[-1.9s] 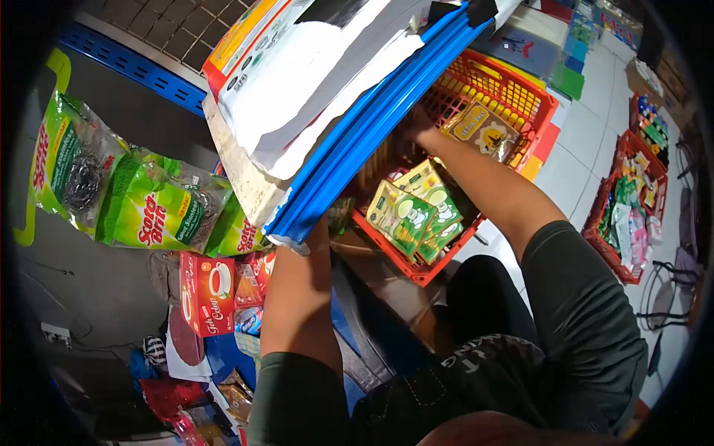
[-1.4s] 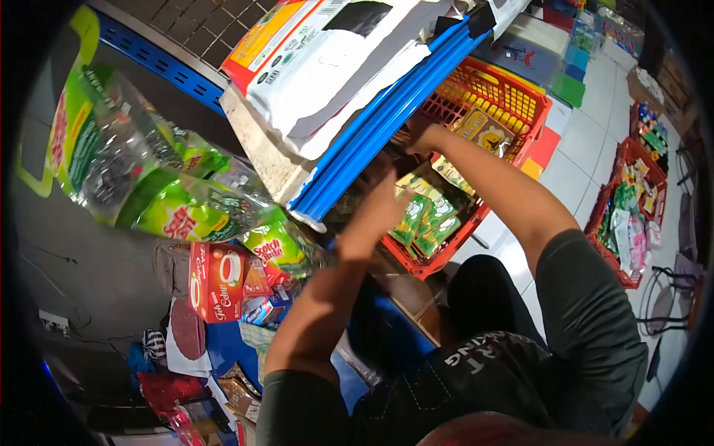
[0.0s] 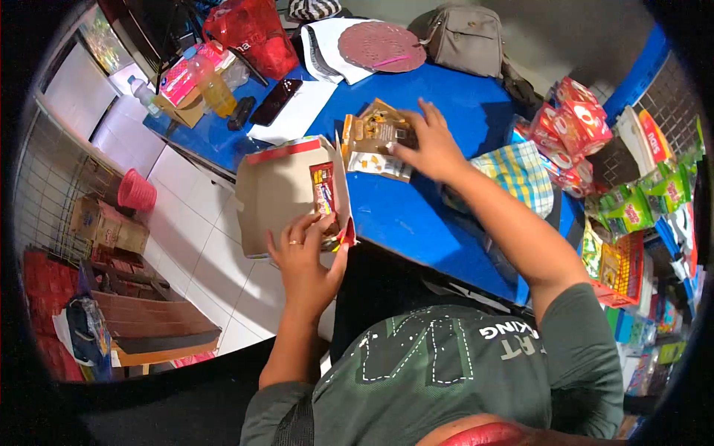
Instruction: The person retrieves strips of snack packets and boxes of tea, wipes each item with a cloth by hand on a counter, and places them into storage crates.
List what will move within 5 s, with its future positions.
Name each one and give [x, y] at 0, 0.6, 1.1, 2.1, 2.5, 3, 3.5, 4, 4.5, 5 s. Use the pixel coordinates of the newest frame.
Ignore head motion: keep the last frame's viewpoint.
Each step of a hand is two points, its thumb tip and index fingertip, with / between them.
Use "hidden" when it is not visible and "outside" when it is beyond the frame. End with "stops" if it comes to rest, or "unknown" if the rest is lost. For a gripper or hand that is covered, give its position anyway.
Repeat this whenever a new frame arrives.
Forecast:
strip of brown and orange sachets: [378, 140] [441, 215] [502, 259] [524, 257] [502, 244] [494, 249] [494, 250] [511, 252] [498, 247] [503, 246]
open cardboard snack box: [293, 195] [341, 145] [396, 130] stops
blue and yellow checkered cloth: [511, 178] [511, 178] [511, 178] [511, 178] [533, 193] [600, 267] [572, 257] [603, 279] [565, 254] [583, 254]
left hand: [337, 245]/[334, 221] [377, 198]/[376, 186] [484, 275]/[494, 231] [441, 246]/[470, 228] [493, 295]/[514, 274] [529, 270]/[532, 247] [525, 257]/[534, 227] [525, 256]/[537, 227] [519, 260]/[529, 231] [525, 258]/[533, 229]
right hand: [392, 150]/[405, 111] [448, 230]/[467, 180] [531, 258]/[528, 234] [582, 233]/[585, 217] [542, 196]/[545, 182] [607, 271]/[617, 248] [547, 248]/[555, 225] [608, 269]/[617, 253] [542, 259]/[551, 230] [584, 262]/[592, 243]

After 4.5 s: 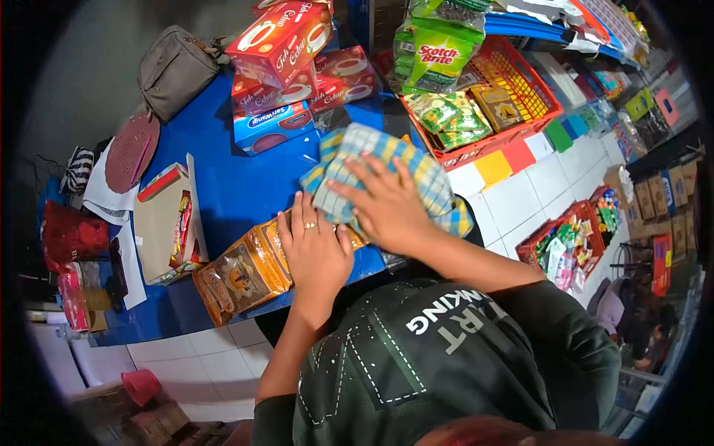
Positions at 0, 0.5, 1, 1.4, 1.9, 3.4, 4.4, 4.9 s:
strip of brown and orange sachets: [307, 240] [305, 243] [296, 249] [295, 250] [306, 249] [316, 244] [305, 246] [301, 247]
blue and yellow checkered cloth: [385, 178] [424, 138] [376, 205] [362, 170] [412, 195] [337, 233] [295, 255] [301, 224]
left hand: [337, 231]/[320, 197] [337, 228]/[316, 196] [325, 236]/[301, 209] [325, 234]/[302, 206] [339, 241]/[315, 207] [298, 271]/[274, 245] [272, 289]/[248, 262] [269, 305]/[236, 283]
right hand: [360, 209]/[333, 181] [436, 149]/[423, 125] [344, 218]/[321, 191] [331, 175]/[309, 151] [411, 218]/[377, 200] [315, 258]/[279, 243] [265, 262]/[235, 248] [259, 228]/[222, 203]

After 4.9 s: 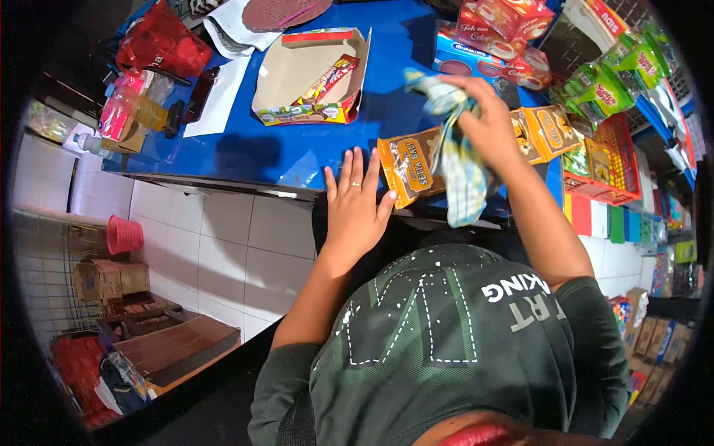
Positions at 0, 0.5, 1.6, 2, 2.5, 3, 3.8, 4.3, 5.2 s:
strip of brown and orange sachets: [485, 151] [486, 144] [517, 126] [483, 164] [486, 163] [493, 161] [445, 152] [482, 158] [495, 151]
blue and yellow checkered cloth: [455, 145] [429, 175] [563, 187] [554, 219] [424, 148] [418, 145] [493, 90] [520, 259] [448, 160]
left hand: [390, 194]/[371, 155] [390, 197]/[380, 160] [401, 135]/[410, 116] [391, 202]/[406, 181] [392, 207]/[400, 182] [395, 209]/[399, 186] [394, 205]/[405, 182] [451, 152]/[456, 126] [405, 167]/[397, 141]
right hand: [455, 116]/[441, 75] [416, 202]/[397, 177] [558, 174]/[562, 149] [555, 212]/[551, 172] [391, 160]/[376, 142] [390, 140]/[376, 119] [505, 46]/[499, 42] [500, 240]/[492, 201] [419, 169]/[409, 133]

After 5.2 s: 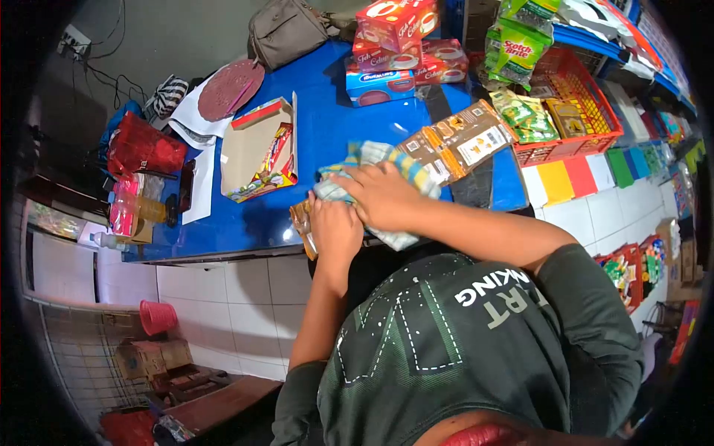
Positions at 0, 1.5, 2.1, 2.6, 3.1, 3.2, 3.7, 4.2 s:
strip of brown and orange sachets: [411, 165] [383, 181] [400, 164] [409, 171] [415, 169] [389, 177] [408, 166] [400, 167]
blue and yellow checkered cloth: [379, 187] [402, 155] [422, 146] [461, 176] [509, 158] [471, 139] [476, 146] [507, 159]
left hand: [347, 206]/[336, 186] [347, 203]/[333, 179] [393, 190]/[366, 164] [392, 194]/[368, 165] [402, 173]/[388, 138] [432, 166]/[423, 136] [440, 168]/[429, 141] [440, 165]/[424, 136]
right hand: [357, 205]/[335, 178] [372, 130]/[358, 114] [398, 139]/[390, 114] [453, 191]/[431, 161] [526, 148]/[517, 96] [486, 138]/[473, 97] [474, 139]/[464, 111] [516, 156]/[502, 128]

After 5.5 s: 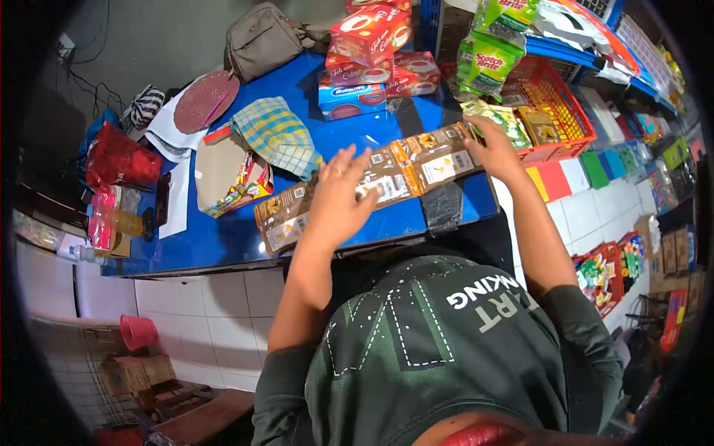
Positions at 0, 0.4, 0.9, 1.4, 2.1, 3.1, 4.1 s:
strip of brown and orange sachets: [374, 181] [379, 185] [432, 186] [416, 185] [402, 196] [403, 200] [380, 185]
left hand: [376, 189]/[365, 149] [392, 209]/[385, 176] [453, 224]/[466, 226] [423, 202]/[422, 175] [397, 223]/[400, 182] [387, 221]/[412, 193] [371, 195]/[371, 173]
right hand: [468, 143]/[468, 120] [457, 155]/[468, 116] [504, 147]/[504, 142] [460, 229]/[469, 217] [454, 234]/[424, 238] [455, 234]/[428, 239] [411, 213]/[395, 198]

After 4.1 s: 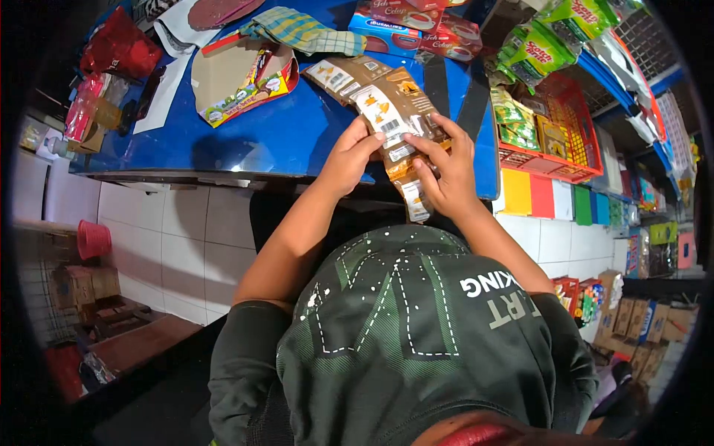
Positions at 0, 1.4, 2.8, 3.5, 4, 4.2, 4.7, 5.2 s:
strip of brown and orange sachets: [393, 123] [408, 123] [399, 129] [408, 142] [414, 141] [427, 139] [439, 139] [424, 113]
left hand: [379, 131]/[385, 110] [365, 111]/[393, 115] [374, 121]/[368, 94] [370, 125]/[363, 93] [370, 126]/[365, 88] [381, 134]/[375, 94] [395, 153]/[390, 108] [414, 152]/[399, 98]
right hand: [417, 162]/[406, 140] [454, 138]/[459, 107] unknown

